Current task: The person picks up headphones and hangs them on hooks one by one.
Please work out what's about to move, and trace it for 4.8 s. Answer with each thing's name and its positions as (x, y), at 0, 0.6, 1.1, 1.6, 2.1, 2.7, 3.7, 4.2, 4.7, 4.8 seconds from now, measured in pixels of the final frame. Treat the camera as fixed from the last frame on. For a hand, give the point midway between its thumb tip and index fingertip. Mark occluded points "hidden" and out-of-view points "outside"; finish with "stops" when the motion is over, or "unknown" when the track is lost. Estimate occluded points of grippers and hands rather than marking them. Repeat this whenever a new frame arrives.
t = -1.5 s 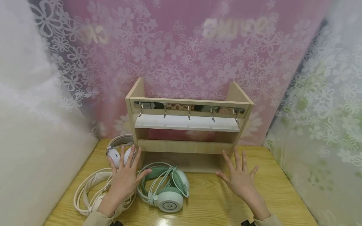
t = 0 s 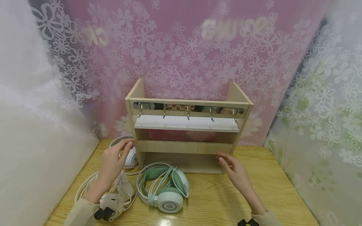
left hand: (137, 142) (129, 121) (130, 102) (136, 99) (138, 103) stops
right hand: (222, 156) (215, 160) (204, 160) (194, 159) (188, 158) (180, 159) (173, 164) (173, 162) (175, 166) (175, 166)

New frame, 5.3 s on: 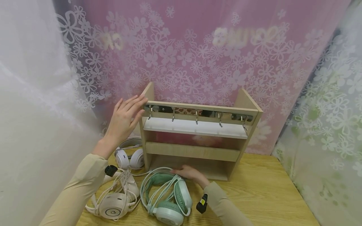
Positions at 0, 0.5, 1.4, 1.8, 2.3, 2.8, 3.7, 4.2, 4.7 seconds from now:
mint green headphones: (166, 195) (171, 195) (178, 193) (181, 193) (182, 192) (186, 189) (191, 187) (199, 181) (211, 177)
right hand: (180, 170) (180, 173) (188, 167) (191, 168) (194, 164) (199, 162) (208, 162) (220, 157) (233, 155)

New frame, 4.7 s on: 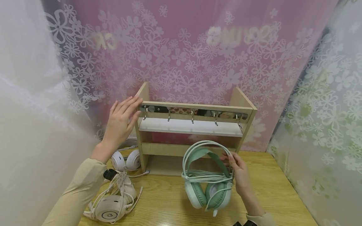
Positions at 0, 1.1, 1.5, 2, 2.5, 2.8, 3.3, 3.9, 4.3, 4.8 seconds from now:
mint green headphones: (208, 176) (227, 172) (233, 172) (240, 169) (244, 163) (243, 162) (244, 161) (240, 160) stops
right hand: (229, 153) (249, 151) (256, 150) (264, 147) (269, 141) (268, 140) (269, 140) (264, 141) stops

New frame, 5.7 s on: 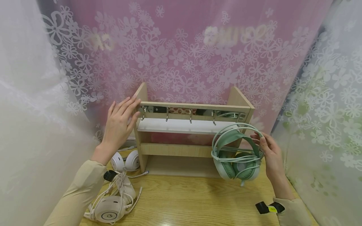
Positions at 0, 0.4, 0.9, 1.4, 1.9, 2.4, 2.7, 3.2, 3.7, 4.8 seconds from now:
right hand: (260, 134) (262, 134) (264, 132) (270, 124) (262, 112) (243, 112) (240, 114) stops

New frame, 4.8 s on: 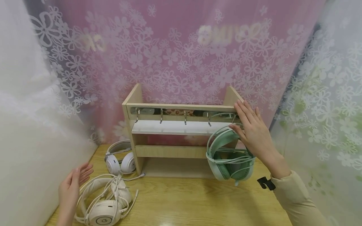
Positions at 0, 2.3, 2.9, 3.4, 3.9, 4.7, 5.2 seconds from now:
cream headphones with wrapped cable: (104, 200) hidden hidden (104, 199) (107, 195) (117, 194) (122, 194)

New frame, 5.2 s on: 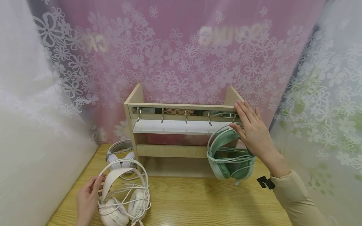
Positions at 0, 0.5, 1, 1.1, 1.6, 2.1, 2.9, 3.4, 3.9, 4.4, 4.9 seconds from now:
cream headphones with wrapped cable: (124, 193) (129, 189) (132, 182) (133, 181) (138, 178) (143, 175) (154, 169) (163, 167) (170, 165) (177, 158) (179, 158)
left hand: (108, 174) (114, 167) (115, 160) (116, 159) (123, 154) (127, 150) (138, 142) (148, 139) (156, 136) (163, 130) (168, 129)

